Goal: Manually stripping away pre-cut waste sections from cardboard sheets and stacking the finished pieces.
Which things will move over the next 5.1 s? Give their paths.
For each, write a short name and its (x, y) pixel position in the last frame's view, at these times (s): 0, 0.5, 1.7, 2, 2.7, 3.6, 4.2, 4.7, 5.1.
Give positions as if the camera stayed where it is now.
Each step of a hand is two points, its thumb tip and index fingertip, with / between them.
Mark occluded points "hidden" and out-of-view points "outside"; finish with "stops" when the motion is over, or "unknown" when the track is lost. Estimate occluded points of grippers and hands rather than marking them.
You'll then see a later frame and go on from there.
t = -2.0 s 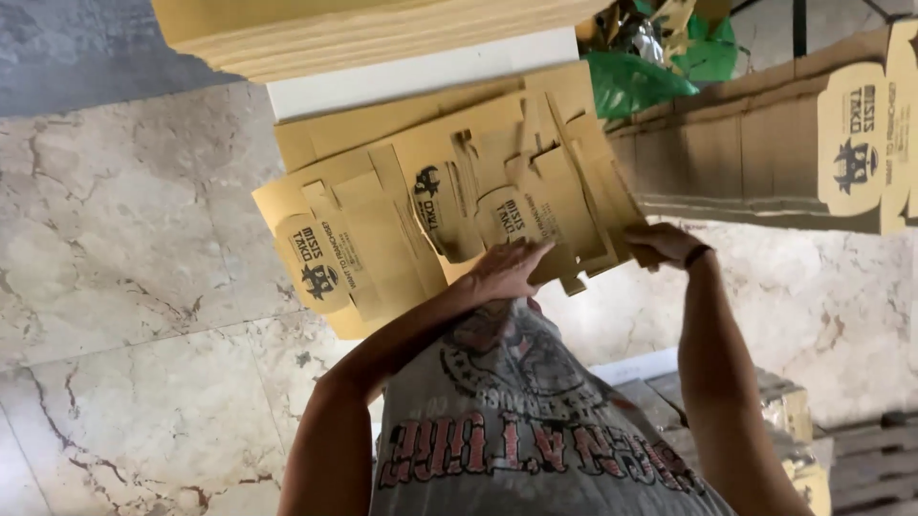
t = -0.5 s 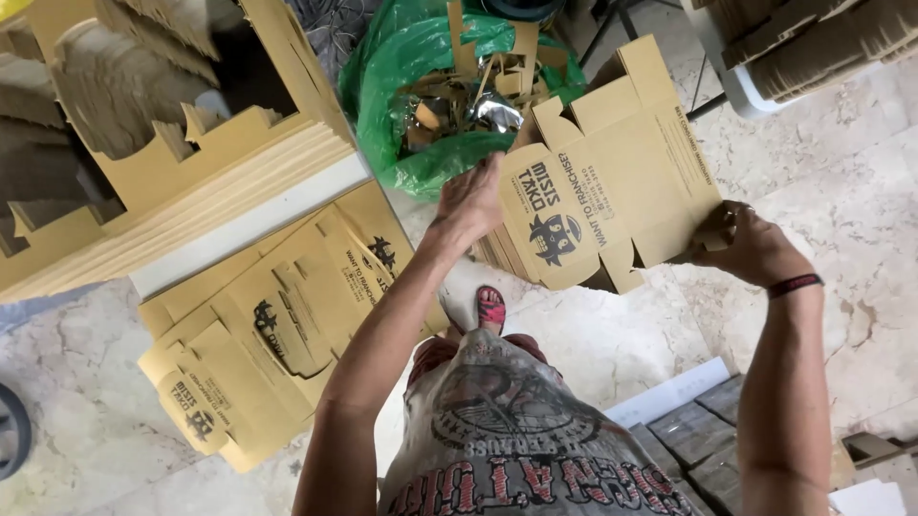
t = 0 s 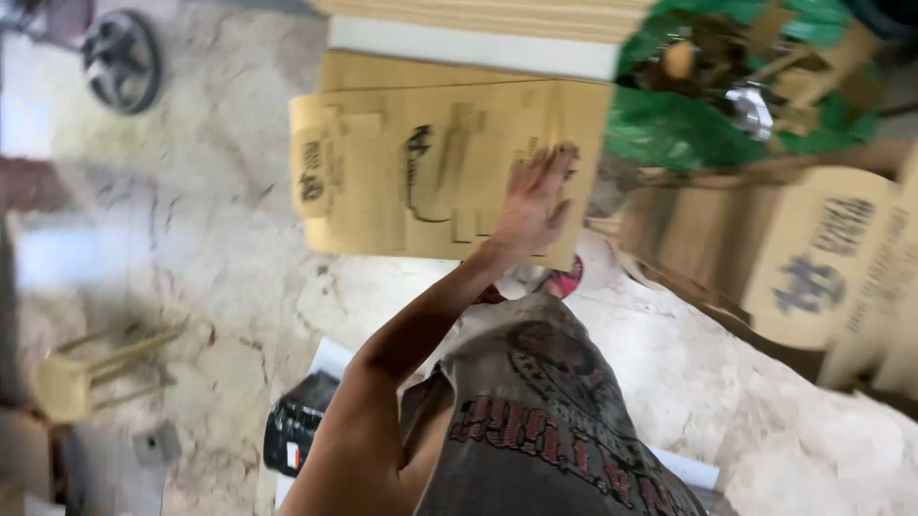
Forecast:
die-cut cardboard waste frame: (445, 169) (426, 178) (427, 175) (434, 171) (441, 176) (428, 175) (424, 172) (424, 162) (447, 152)
bunch of printed cardboard box blanks: (347, 169) (382, 186) (409, 172) (411, 176) (416, 183) (425, 196) (429, 185) (415, 188) (408, 181)
left hand: (567, 199)/(569, 150) (306, 231)/(306, 238) (333, 204)/(308, 179) (443, 226)/(414, 161) (402, 219)/(430, 173) (362, 196)/(413, 190) (375, 202)/(414, 187) (347, 244)/(365, 192) (345, 248)/(362, 223)
right hand: (830, 358)/(834, 341) (452, 249)/(448, 254) (437, 233)/(451, 242) (432, 235)/(434, 255) (401, 231)/(404, 239) (367, 224)/(367, 235) (360, 227)/(369, 228) (367, 241)/(376, 261) (591, 222)/(605, 220)

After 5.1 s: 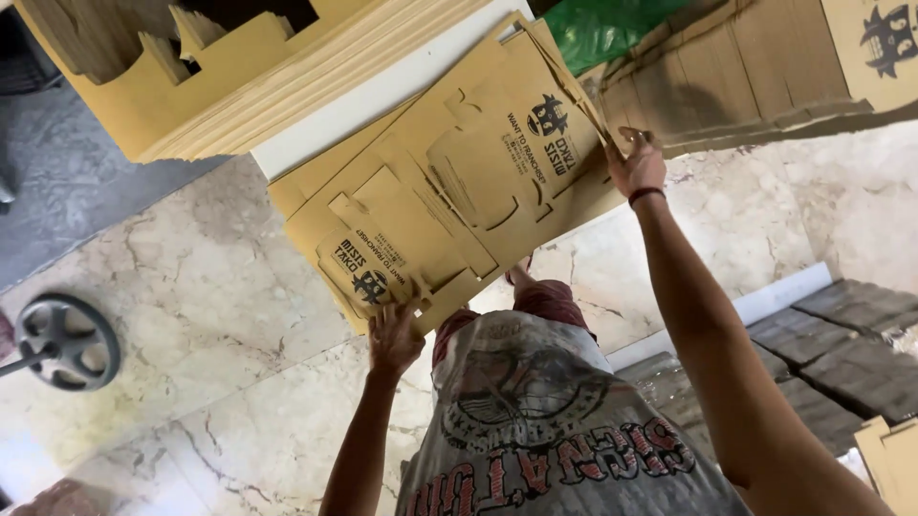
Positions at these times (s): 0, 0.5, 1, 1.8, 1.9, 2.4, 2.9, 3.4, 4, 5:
die-cut cardboard waste frame: (448, 186) (455, 179) (447, 180) (449, 192) (453, 194) (464, 205) (466, 205) (444, 185) (461, 201) (472, 212)
bunch of printed cardboard box blanks: (402, 244) (400, 242) (395, 244) (400, 245) (399, 245) (412, 249) (416, 247) (391, 227) (405, 242) (405, 242)
left hand: (420, 339)/(418, 305) (418, 333)/(419, 305) (412, 328)/(416, 304) (401, 310)/(358, 298) (387, 309)/(357, 297) (371, 311)/(365, 316) (338, 270)/(336, 271) (306, 213)/(295, 215) (316, 224)/(305, 224) (357, 317)/(344, 310)
right hand: (606, 147)/(617, 136) (600, 114)/(605, 114) (599, 94)/(605, 100) (595, 141)/(618, 134) (596, 140)/(619, 131) (607, 141)/(635, 140) (610, 149)/(629, 153) (618, 129)/(634, 137) (626, 139)/(638, 141) (648, 120)/(652, 134)

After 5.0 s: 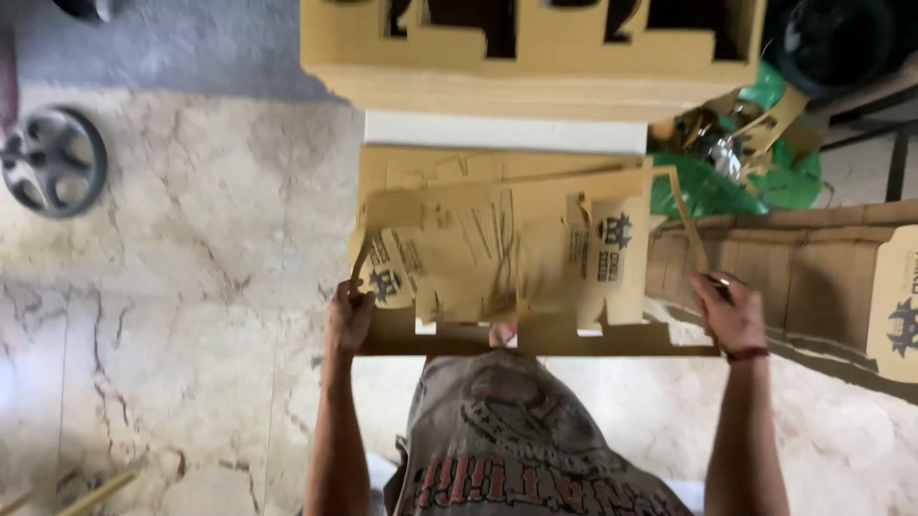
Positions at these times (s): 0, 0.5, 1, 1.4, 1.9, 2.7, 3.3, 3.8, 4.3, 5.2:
die-cut cardboard waste frame: (519, 265) (560, 185) outside outside outside hidden hidden hidden outside outside
bunch of printed cardboard box blanks: (430, 258) (430, 258) (430, 258) (430, 258) (430, 258) (430, 248) (438, 248) (437, 263) (453, 232) outside
left hand: (369, 294)/(359, 282) (283, 54)/outside outside outside (348, 73)/outside (390, 290)/(347, 256) (391, 255)/(354, 218) (376, 259)/(355, 216) (405, 210)/(383, 172) (767, 243)/(748, 193)
right hand: (696, 277)/(693, 289) outside outside (759, 1)/outside (683, 94)/(699, 24) (483, 282)/(508, 250) (479, 270)/(499, 260) (477, 287)/(492, 288) (491, 259)/(494, 263) outside

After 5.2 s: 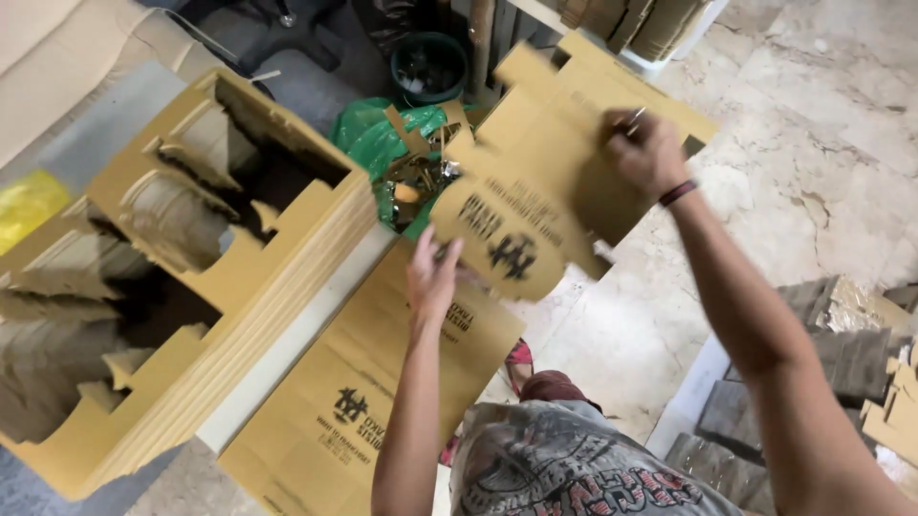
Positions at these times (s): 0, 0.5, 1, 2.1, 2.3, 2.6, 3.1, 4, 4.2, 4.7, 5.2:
bunch of printed cardboard box blanks: (562, 169) (591, 121) (583, 148) stops
bunch of printed pre-cut cardboard sheets: (376, 390) (376, 390) (376, 390) (365, 386) (366, 378) (363, 372) (364, 377) (378, 378) (375, 381) stops
left hand: (462, 242)/(431, 224) (529, 188)/(505, 141) (484, 226)/(460, 186) (238, 452)/(243, 447) (242, 451)/(242, 450) (244, 450)/(247, 449) (239, 451)/(231, 446) (245, 448)/(238, 452) (242, 450)/(235, 451) (224, 468)/(225, 463) (282, 502)/(294, 508)
right hand: (606, 141)/(602, 122) (653, 101)/(659, 84) unknown

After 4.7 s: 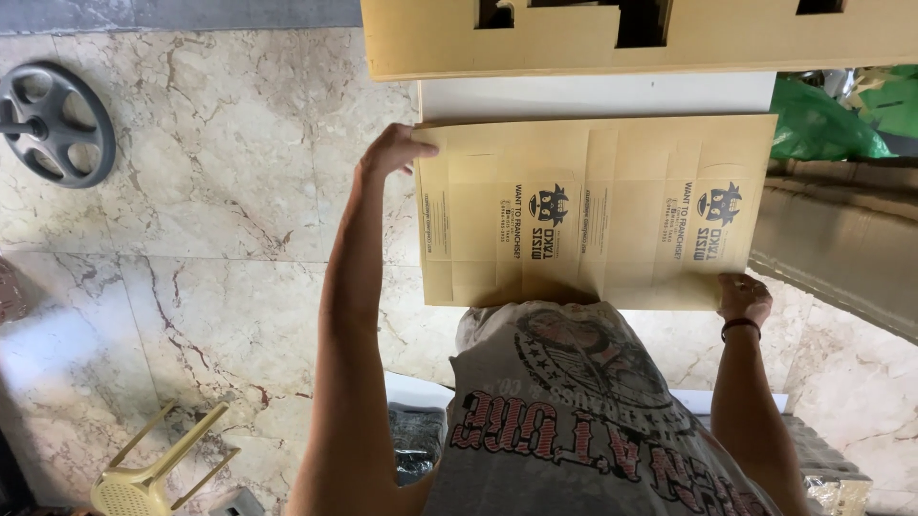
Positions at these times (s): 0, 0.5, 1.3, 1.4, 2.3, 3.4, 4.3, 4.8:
bunch of printed pre-cut cardboard sheets: (588, 215) (593, 219) (595, 217) (594, 219) (676, 255) (640, 263) (664, 245) (661, 247)
left hand: (436, 155)/(430, 145) (449, 226)/(441, 231) (440, 260)/(462, 253) (436, 266)/(464, 261) (475, 294)/(472, 280) (665, 192)/(680, 156) (735, 291)/(731, 221) (689, 271)/(722, 231)
right hand: (719, 273)/(728, 280) (727, 272)/(740, 273) (731, 268)/(742, 269) (731, 269)/(741, 269) (722, 274)/(717, 264) (727, 301)/(720, 304) (728, 297)/(720, 312) (751, 263)/(752, 265)

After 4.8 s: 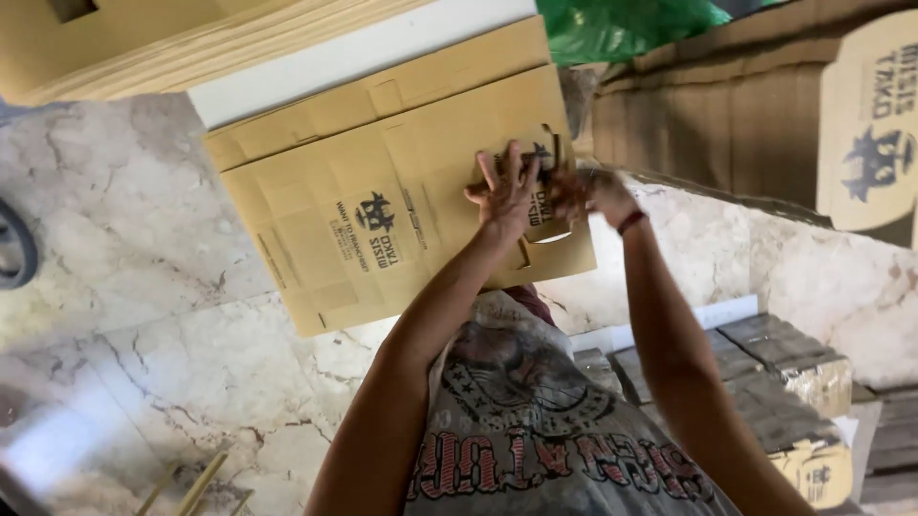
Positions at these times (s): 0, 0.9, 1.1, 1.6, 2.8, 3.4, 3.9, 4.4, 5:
bunch of printed pre-cut cardboard sheets: (409, 198) (409, 199) (411, 206) (411, 214) (435, 209) (437, 200) (426, 199) (398, 223) (267, 303)
left hand: (518, 209)/(533, 160) (485, 212)/(527, 170) (444, 240)/(492, 200) (432, 248)/(484, 230) (513, 249)/(528, 181) (492, 231)/(534, 187) (481, 218)/(515, 195) (333, 260)/(346, 240) (239, 418)/(261, 393)
right hand: (548, 185)/(561, 186) (616, 181)/(632, 175) (552, 273)/(550, 270) (439, 292)/(445, 300) (497, 258)/(496, 281) (514, 260)/(501, 256) (590, 427)/(597, 406) (428, 397)/(398, 386) (264, 378)/(238, 356)

